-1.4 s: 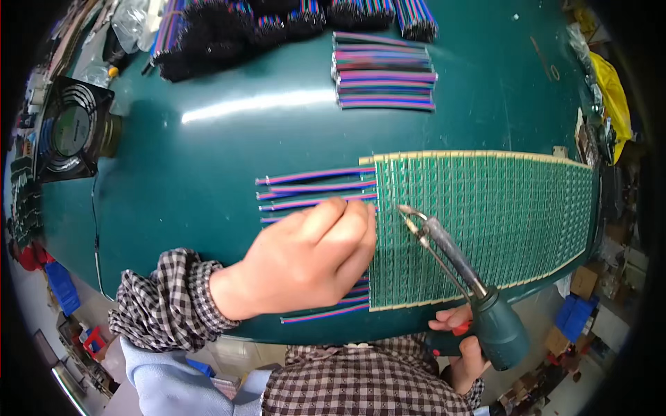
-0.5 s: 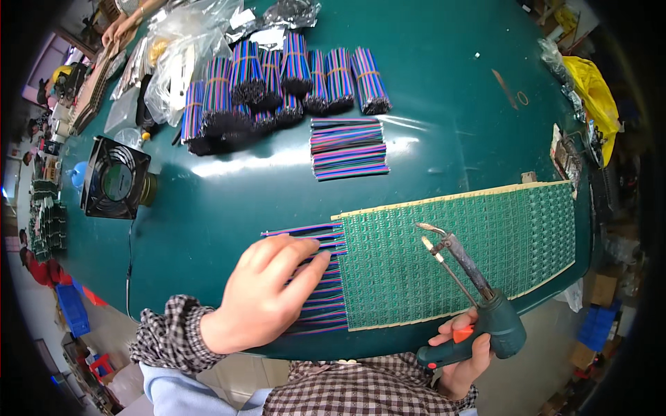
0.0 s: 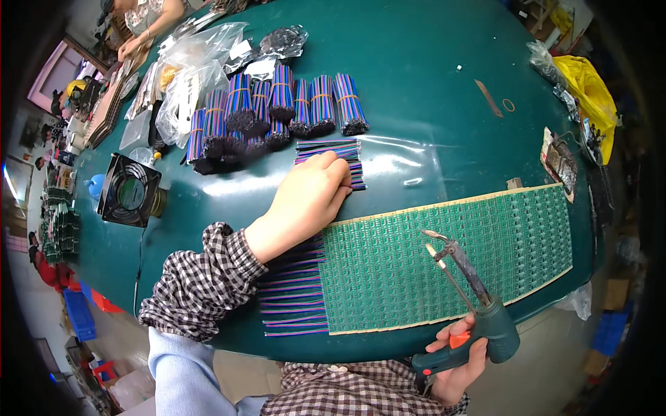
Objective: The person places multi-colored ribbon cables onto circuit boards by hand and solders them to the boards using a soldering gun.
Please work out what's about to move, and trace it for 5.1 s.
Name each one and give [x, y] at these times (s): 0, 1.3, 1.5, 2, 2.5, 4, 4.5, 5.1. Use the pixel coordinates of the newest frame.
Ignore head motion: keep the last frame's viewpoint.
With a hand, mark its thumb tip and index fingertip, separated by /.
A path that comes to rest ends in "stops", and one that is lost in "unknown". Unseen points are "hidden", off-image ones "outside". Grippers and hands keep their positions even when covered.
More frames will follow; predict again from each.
green soldering gun: [490, 317] [458, 330] [451, 333] [440, 344] [434, 345] stops
left hand: [345, 190]/[340, 183] [315, 288]/[326, 268] stops
right hand: [486, 337]/[468, 313] [445, 355]/[436, 325] [435, 357]/[430, 328] [416, 363]/[426, 335] [407, 364]/[418, 342] [400, 363]/[410, 344] [406, 361]/[423, 335] [404, 365]/[415, 343]

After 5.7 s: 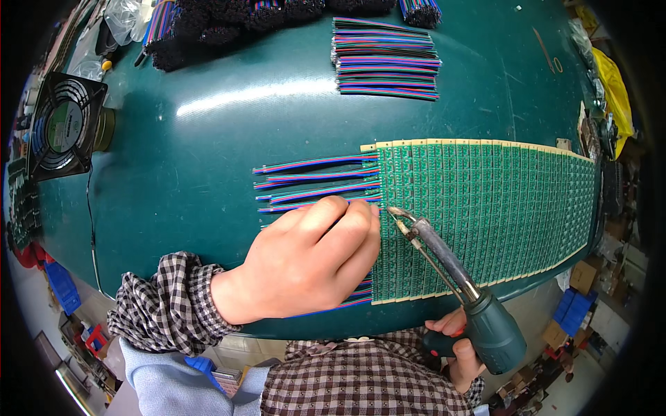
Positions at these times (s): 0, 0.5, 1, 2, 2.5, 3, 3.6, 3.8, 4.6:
right hand: [461, 343]/[461, 303] [461, 342]/[456, 310] [460, 341]/[456, 307] [454, 340]/[450, 309] [463, 339]/[458, 297] [457, 344]/[453, 312] [453, 345]/[449, 313] [452, 345]/[449, 311] [466, 339]/[462, 295]

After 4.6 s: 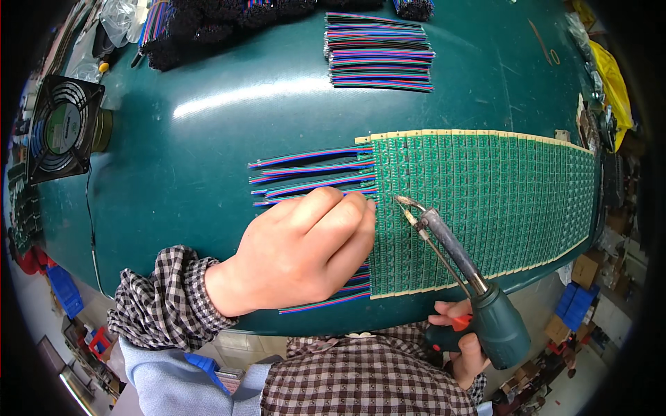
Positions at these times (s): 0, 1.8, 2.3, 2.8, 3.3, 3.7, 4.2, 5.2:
green soldering gun: [490, 306] [488, 307] [519, 289] [532, 282] [525, 274] [525, 278] [526, 278] [508, 306]
multi-colored ribbon cable: [374, 201] [373, 201] [365, 197] hidden hidden hidden hidden [306, 212]
multi-colored ribbon cable: hidden hidden hidden hidden hidden hidden [345, 158] [373, 215]
left hand: [344, 232]/[369, 206] [340, 238]/[363, 210] [342, 236]/[371, 207] [392, 110]/[414, 96] [386, 93]/[383, 84] [391, 81]/[396, 71] [371, 161]/[368, 144] [352, 251]/[371, 220]
right hand: [467, 333]/[463, 289] [461, 340]/[449, 317] [507, 322]/[482, 291] [526, 307]/[493, 294] [525, 298]/[500, 266] [523, 301]/[499, 268] [521, 305]/[493, 273] [490, 335]/[480, 291]

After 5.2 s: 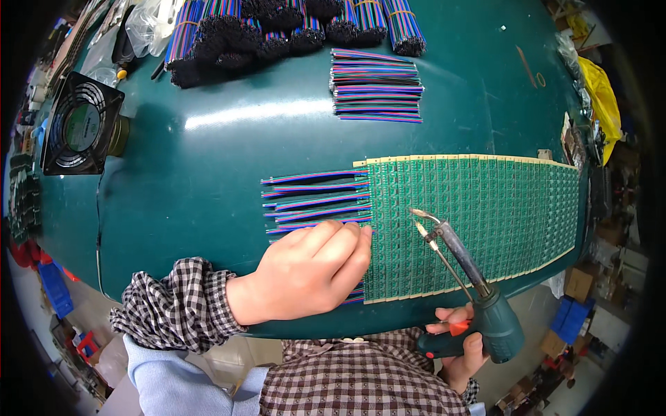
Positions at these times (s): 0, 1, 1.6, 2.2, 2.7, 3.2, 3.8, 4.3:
green soldering gun: [492, 310] [474, 317] [472, 318] [475, 317] [471, 316] [466, 316] [465, 317] [471, 318]
right hand: [475, 335]/[466, 297] [454, 342]/[449, 308] [452, 343]/[446, 316] [455, 340]/[449, 313] [452, 342]/[448, 311] [444, 340]/[437, 321] [438, 341]/[439, 307] [447, 341]/[443, 309]

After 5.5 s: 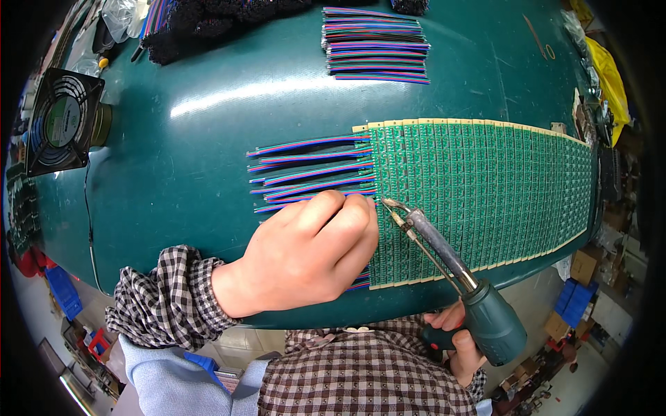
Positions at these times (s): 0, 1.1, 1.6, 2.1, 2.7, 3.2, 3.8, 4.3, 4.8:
right hand: [457, 334]/[445, 314] [455, 333]/[446, 304] [456, 329]/[446, 304] [450, 332]/[442, 312] [459, 335]/[458, 289] [453, 337]/[452, 298] [459, 335]/[457, 292] [454, 335]/[444, 315] unknown

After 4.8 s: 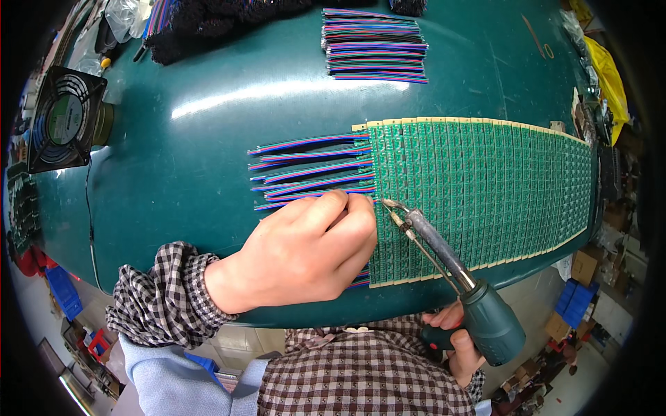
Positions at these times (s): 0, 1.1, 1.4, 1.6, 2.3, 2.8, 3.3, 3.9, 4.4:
green soldering gun: hidden [486, 306] [484, 305] [480, 305] [481, 306] [505, 288] [533, 260] stops
left hand: [340, 234]/[363, 209] [340, 237]/[365, 210] [342, 238]/[367, 210] [342, 237]/[367, 208] [341, 235]/[366, 208] [339, 234]/[366, 202] [389, 91]/[406, 73] [379, 57]/[376, 45] [384, 41]/[387, 32]

